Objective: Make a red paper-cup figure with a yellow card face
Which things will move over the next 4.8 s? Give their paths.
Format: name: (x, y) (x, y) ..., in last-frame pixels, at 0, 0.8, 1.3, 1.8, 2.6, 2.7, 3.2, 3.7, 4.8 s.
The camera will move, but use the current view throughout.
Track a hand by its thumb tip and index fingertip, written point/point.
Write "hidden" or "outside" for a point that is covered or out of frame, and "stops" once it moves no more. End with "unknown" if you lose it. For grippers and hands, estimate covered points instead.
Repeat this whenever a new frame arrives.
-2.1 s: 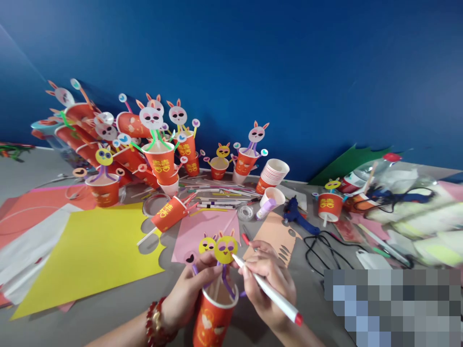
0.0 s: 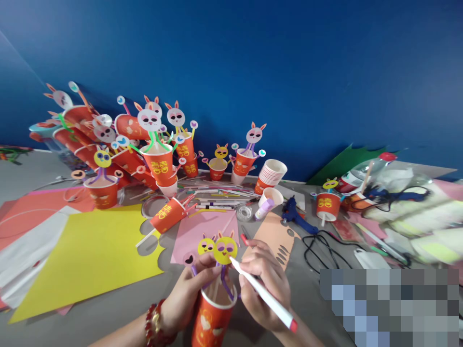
red paper-cup figure with yellow face: (213, 308) (215, 309) (215, 309) (216, 309) (216, 309) (215, 309) (215, 309) (214, 307) (210, 298)
white marker with red end: (263, 294) (254, 294) (254, 292) (254, 291) (253, 293) (254, 290) (255, 289) (267, 292) (264, 271)
left hand: (221, 267)/(226, 260) (219, 268)/(221, 240) (222, 265)/(224, 240) (221, 266)/(223, 240) (222, 266)/(224, 241) (222, 266)/(224, 241) (223, 266)/(225, 241) (220, 263)/(222, 243) (214, 261)/(218, 258)
right hand: (248, 274)/(243, 276) (238, 272)/(233, 273) (238, 271)/(233, 271) (238, 271)/(234, 272) (238, 273)/(234, 273) (239, 273)/(234, 273) (239, 270)/(235, 274) (250, 269)/(246, 266) (258, 271)/(250, 257)

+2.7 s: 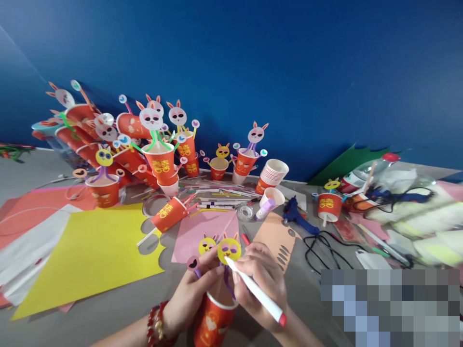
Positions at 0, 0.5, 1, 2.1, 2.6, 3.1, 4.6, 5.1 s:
red paper-cup figure with yellow face: (216, 308) (216, 308) (215, 307) (211, 298) (212, 294) (211, 293) (208, 290) (207, 287)
white marker with red end: (255, 290) (257, 290) (269, 291) (263, 263) (250, 251) (247, 246) (252, 238) (276, 210)
red marker cap: (246, 239) (246, 239) (246, 239) (246, 239) (246, 239) (246, 239) (265, 244) hidden
left hand: (223, 265)/(225, 241) (224, 266)/(226, 241) (221, 262)/(223, 242) (215, 261)/(219, 258) (214, 261)/(216, 258) (214, 262)/(216, 260) (213, 256)/(214, 252) unknown
right hand: (240, 273)/(235, 273) (241, 270)/(236, 274) (252, 269)/(247, 266) (259, 271)/(251, 257) (249, 265)/(239, 244) (245, 252)/(234, 236) (250, 229)/(250, 246) (311, 188)/(314, 186)

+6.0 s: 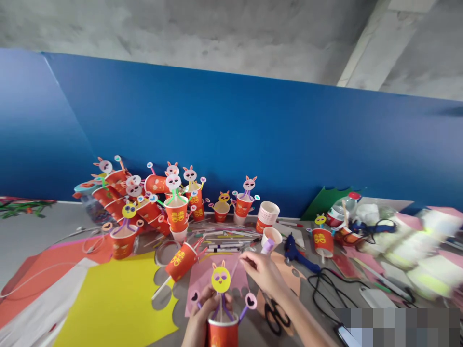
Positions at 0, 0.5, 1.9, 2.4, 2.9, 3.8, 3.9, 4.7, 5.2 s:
red paper-cup figure with yellow face: (223, 330) (222, 327) (222, 327) (222, 328) (223, 334) (223, 333) (223, 332) (235, 333) (229, 335)
white marker with purple tip: hidden hidden (226, 240) (223, 225) (232, 246) (235, 245) (235, 245) (249, 258) (242, 301)
left hand: (220, 293)/(222, 290) (218, 291)/(220, 292) (218, 289)/(220, 289) (217, 289)/(219, 289) (217, 290)/(220, 289) (217, 291)/(220, 290) (218, 290)/(220, 290) (232, 296)/(235, 291) (227, 310)/(231, 278)
right hand: (244, 261)/(241, 265) (226, 232)/(224, 234) (224, 241)/(221, 240) (222, 226)/(221, 227) (229, 245)/(229, 252) unknown

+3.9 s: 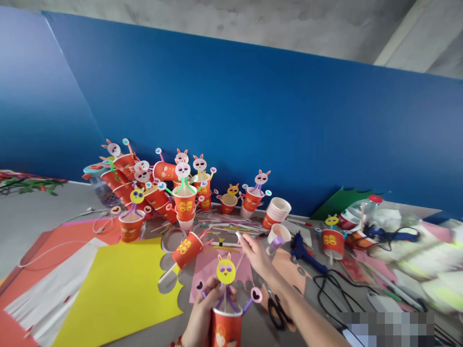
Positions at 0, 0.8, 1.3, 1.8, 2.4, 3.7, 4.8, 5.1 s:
red paper-cup figure with yellow face: (226, 322) (239, 325) stops
white marker with purple tip: (242, 239) (256, 254) (251, 299) (268, 320) (300, 328) (270, 281) (263, 284) (263, 284)
left hand: (224, 284)/(226, 282) (239, 292)/(242, 286) (235, 306)/(241, 275) (216, 296)/(213, 311) (224, 263)/(226, 252) (239, 268)/(225, 274) stops
right hand: (240, 238)/(241, 247) (252, 256)/(249, 257) (253, 304)/(246, 293) (268, 330)/(256, 310) (292, 309)/(276, 305) (255, 275)/(253, 278) (249, 278)/(247, 282) (250, 279)/(248, 282)

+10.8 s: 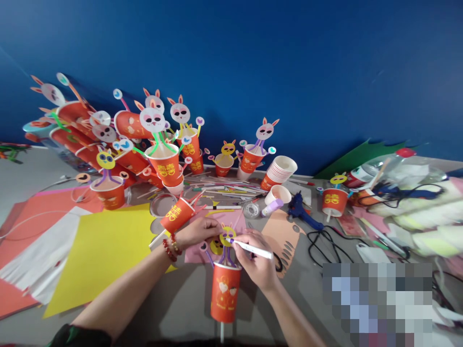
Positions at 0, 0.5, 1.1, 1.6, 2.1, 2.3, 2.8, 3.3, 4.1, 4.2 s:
white marker with purple tip: (250, 248) (263, 247) (252, 248) (251, 248) (251, 248) (251, 248) (269, 247) (295, 250) (314, 287) (314, 288)
left hand: (228, 229)/(218, 238) (229, 230)/(219, 238) (229, 229)/(219, 238) (228, 230)/(219, 238) (228, 229)/(219, 238) (228, 230)/(219, 238) (230, 229)/(219, 238) (223, 218)/(220, 232) (209, 239)/(209, 237) (206, 245)/(207, 243)
right hand: (237, 243)/(234, 244) (247, 241)/(244, 241) (238, 243)/(237, 245) (237, 243)/(236, 244) (238, 243)/(236, 245) (237, 244)/(235, 246) (254, 239)/(251, 237) (278, 238)/(277, 234) (294, 274)/(291, 268) (295, 275)/(291, 269)

